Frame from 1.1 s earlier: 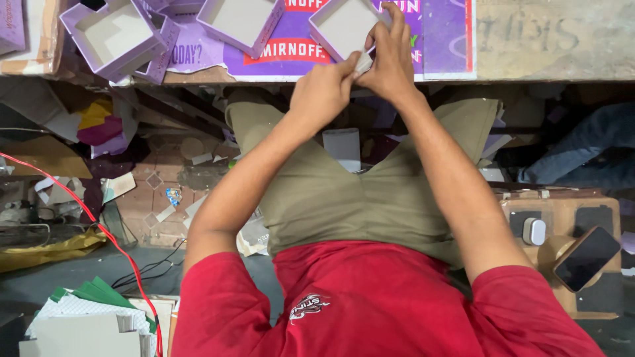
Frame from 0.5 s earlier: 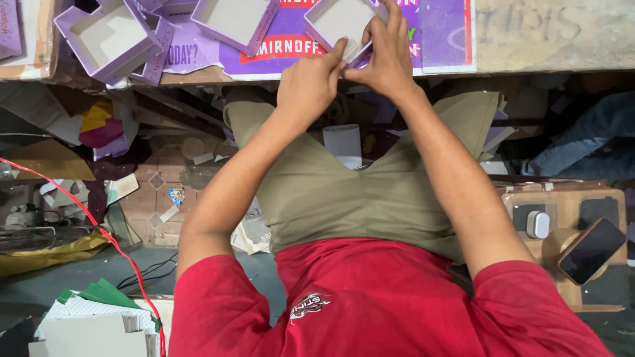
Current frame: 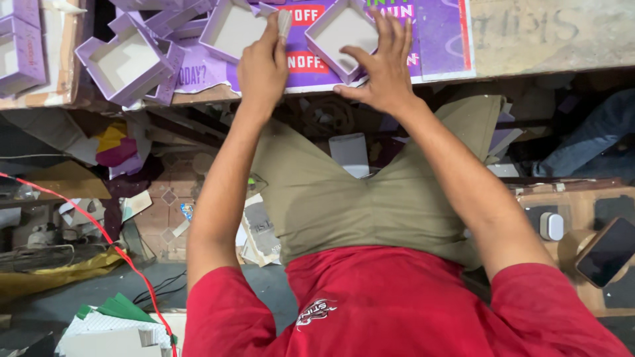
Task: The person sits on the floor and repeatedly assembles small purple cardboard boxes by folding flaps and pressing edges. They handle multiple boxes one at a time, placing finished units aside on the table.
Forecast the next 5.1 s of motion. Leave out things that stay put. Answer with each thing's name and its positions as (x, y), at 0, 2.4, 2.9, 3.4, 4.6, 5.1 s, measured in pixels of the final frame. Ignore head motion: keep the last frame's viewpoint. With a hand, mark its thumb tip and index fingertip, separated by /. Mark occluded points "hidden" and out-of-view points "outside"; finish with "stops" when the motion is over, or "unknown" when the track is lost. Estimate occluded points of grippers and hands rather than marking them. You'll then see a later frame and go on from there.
translucent white creasing tool: (284, 25) (365, 41) (317, 47) (275, 52) hidden hidden
small purple cardboard box: (344, 37) (352, 66) (332, 57) (317, 69) hidden hidden
left hand: (278, 47)/(274, 17) (346, 60)/(352, 39) unknown
right hand: (337, 90)/(348, 58) (361, 55)/(344, 65) (347, 70)/(335, 62) (302, 114)/(303, 90) (365, 127)/(365, 114) (365, 127)/(365, 115)

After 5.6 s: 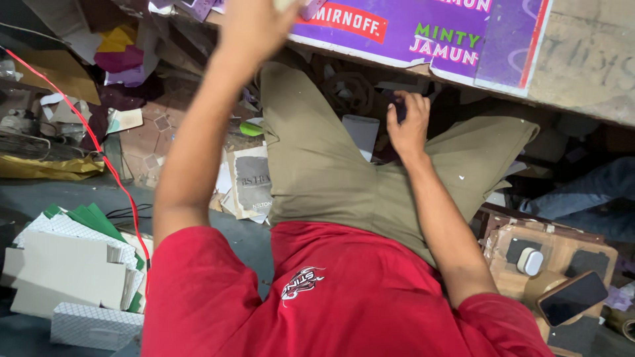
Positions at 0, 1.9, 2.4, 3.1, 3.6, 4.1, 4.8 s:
translucent white creasing tool: hidden (236, 47) (271, 110) (276, 84) (339, 88) outside (396, 39)
small purple cardboard box: hidden hidden hidden (486, 25) (492, 10) outside outside
right hand: (393, 107)/(396, 95) (524, 5)/outside (523, 0)/(529, 4) (514, 7)/outside (549, 4)/outside outside (427, 2)/outside

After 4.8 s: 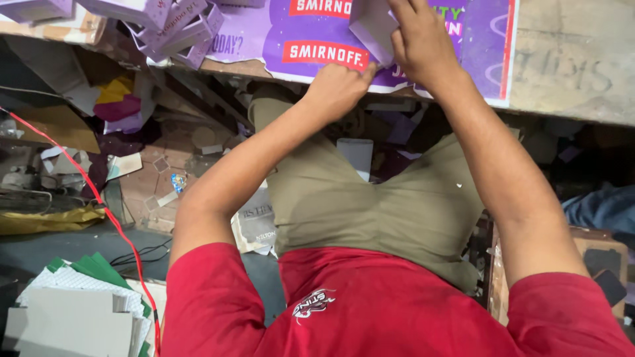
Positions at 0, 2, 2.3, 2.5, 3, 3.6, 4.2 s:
translucent white creasing tool: (377, 66) hidden (363, 76) (333, 46) hidden hidden (363, 50)
small purple cardboard box: (377, 28) hidden (375, 39) (403, 29) (374, 42) (372, 45) (369, 42)
left hand: (352, 81)/(367, 58) (341, 42)/(344, 35) (355, 89)/(361, 70) (324, 61)/(325, 38) (324, 42)/(337, 18) (330, 47)/(348, 29) (346, 66)/(354, 44)

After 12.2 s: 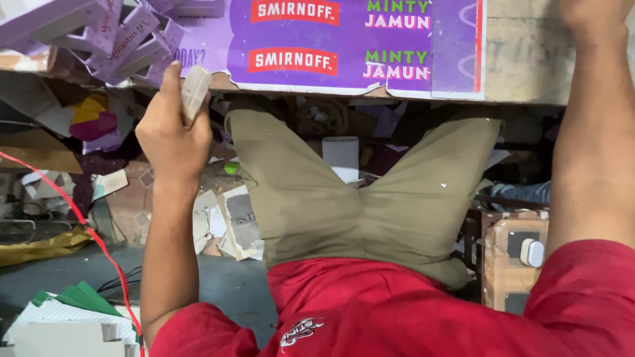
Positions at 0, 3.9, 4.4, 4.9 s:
translucent white creasing tool: (195, 93) hidden hidden (299, 51)
left hand: (200, 94)/(174, 61) (339, 75)/(344, 50) (346, 82)/(354, 55) (293, 72)/(293, 40)

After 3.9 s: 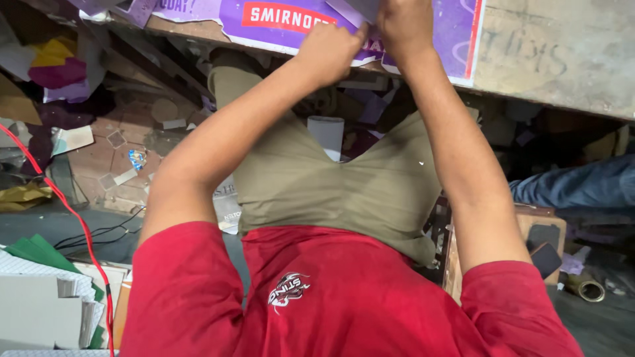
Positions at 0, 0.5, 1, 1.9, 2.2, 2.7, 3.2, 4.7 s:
translucent white creasing tool: hidden hidden (314, 5) (339, 43) (346, 53) (336, 42) outside hidden
small purple cardboard box: hidden hidden hidden (345, 24) (340, 22) (341, 21) (344, 24) (338, 6)
left hand: (345, 44)/(354, 19) (353, 53)/(363, 25) (304, 27)/outside (288, 18)/outside (313, 83)/(332, 48) (321, 50)/(329, 26) (301, 12)/outside unknown

